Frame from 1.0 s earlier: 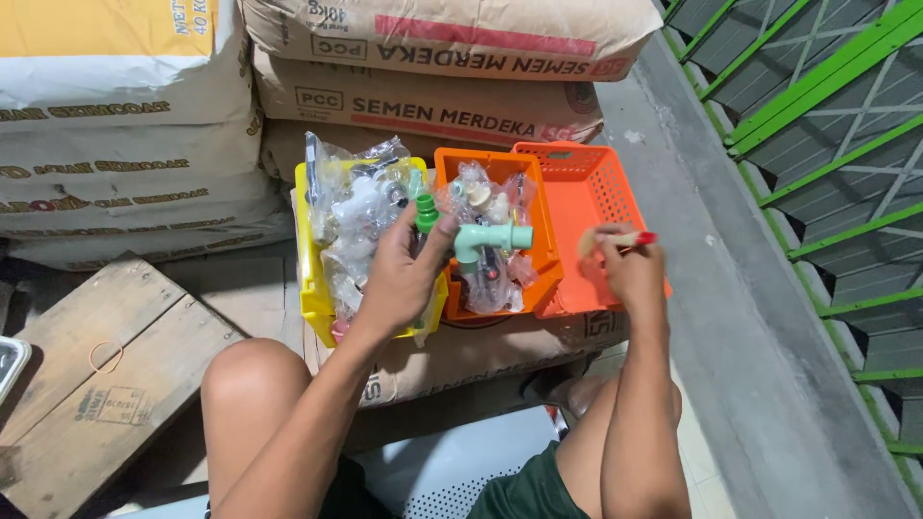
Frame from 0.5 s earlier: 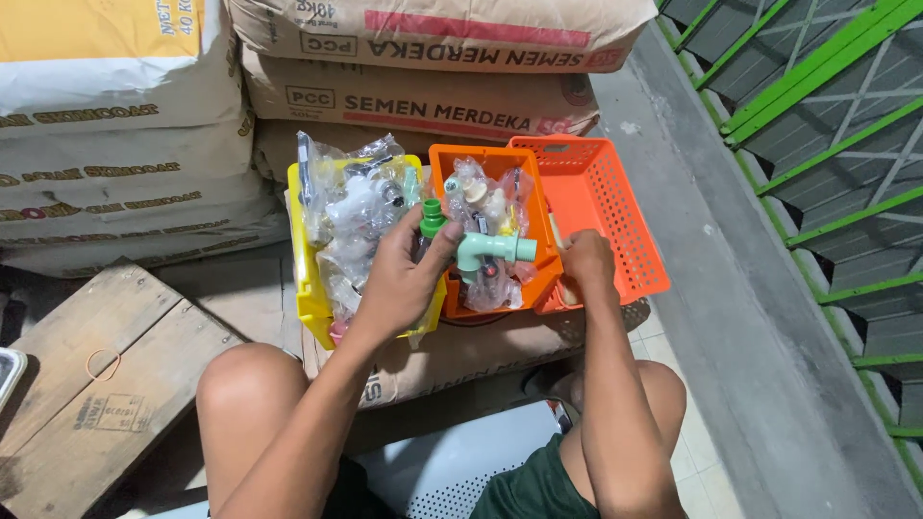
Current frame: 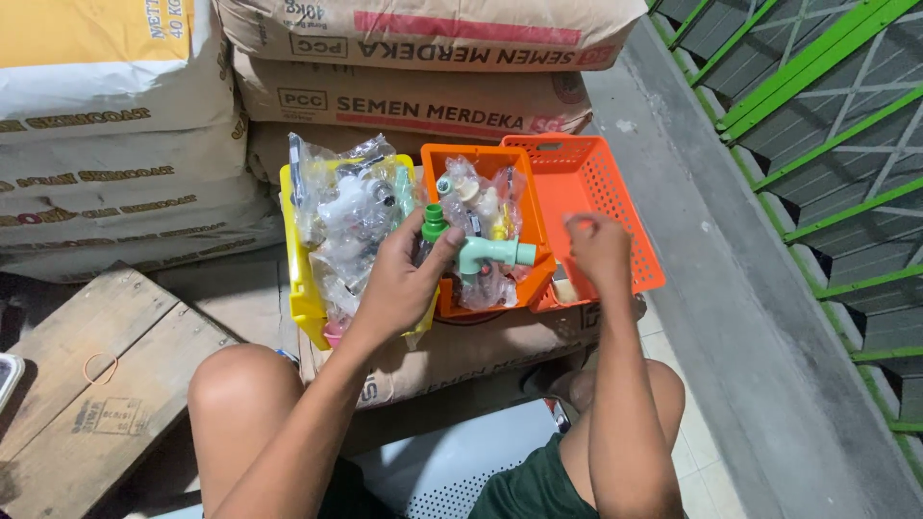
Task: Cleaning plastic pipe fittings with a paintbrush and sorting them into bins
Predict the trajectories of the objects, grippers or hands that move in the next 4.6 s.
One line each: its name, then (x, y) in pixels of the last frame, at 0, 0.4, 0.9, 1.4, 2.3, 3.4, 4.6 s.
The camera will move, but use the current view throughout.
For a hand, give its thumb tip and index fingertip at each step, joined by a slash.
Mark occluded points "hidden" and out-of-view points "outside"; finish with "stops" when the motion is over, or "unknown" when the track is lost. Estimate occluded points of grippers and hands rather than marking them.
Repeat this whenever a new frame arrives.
mint green plastic faucet: (477, 252) (499, 254) (550, 276) (535, 289) (563, 274) (553, 271) (512, 256)
clear plastic bag with green nozzle: (418, 324) (439, 328) (461, 266) (463, 286) (501, 261) (486, 267) (493, 281)
left hand: (464, 231)/(458, 245) (486, 239)/(483, 241) (458, 233)/(466, 195) (483, 248)/(501, 213) (488, 246)/(489, 261) (491, 253)/(483, 260) (489, 241)/(485, 259)
right hand: (564, 226)/(571, 225) (542, 253)/(524, 227) (589, 221)/(562, 230) (512, 269)/(505, 269) (536, 261)/(536, 255) (603, 262)/(592, 235) (513, 268)/(526, 232)

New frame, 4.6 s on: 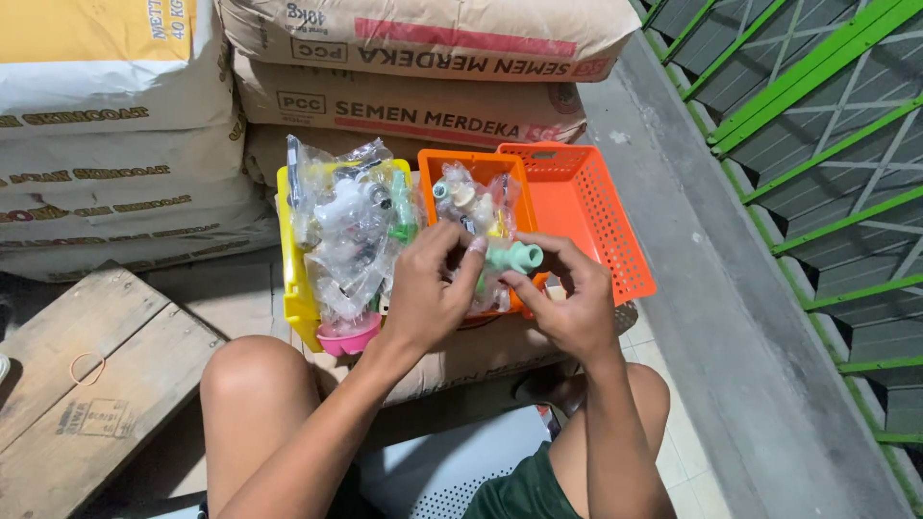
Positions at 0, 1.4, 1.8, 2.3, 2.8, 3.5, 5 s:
mint green plastic faucet: (505, 259) (487, 269) (493, 268) (509, 272) (502, 282) (491, 272) (496, 272)
clear plastic bag with green nozzle: (486, 284) (473, 296) (486, 304) (507, 316) (495, 293) (489, 275) (490, 290)
left hand: (482, 244)/(478, 262) (473, 231)/(480, 219) (472, 231)/(482, 221) (481, 234)/(488, 224) (480, 235)/(487, 221) (479, 238)/(484, 234) (493, 264)/(500, 249)
right hand: (506, 271)/(519, 236) (502, 272)/(515, 261) (521, 261)/(528, 258) (540, 262)/(545, 263) (550, 259)/(551, 261) (544, 257)/(547, 258) (565, 261)/(556, 280)

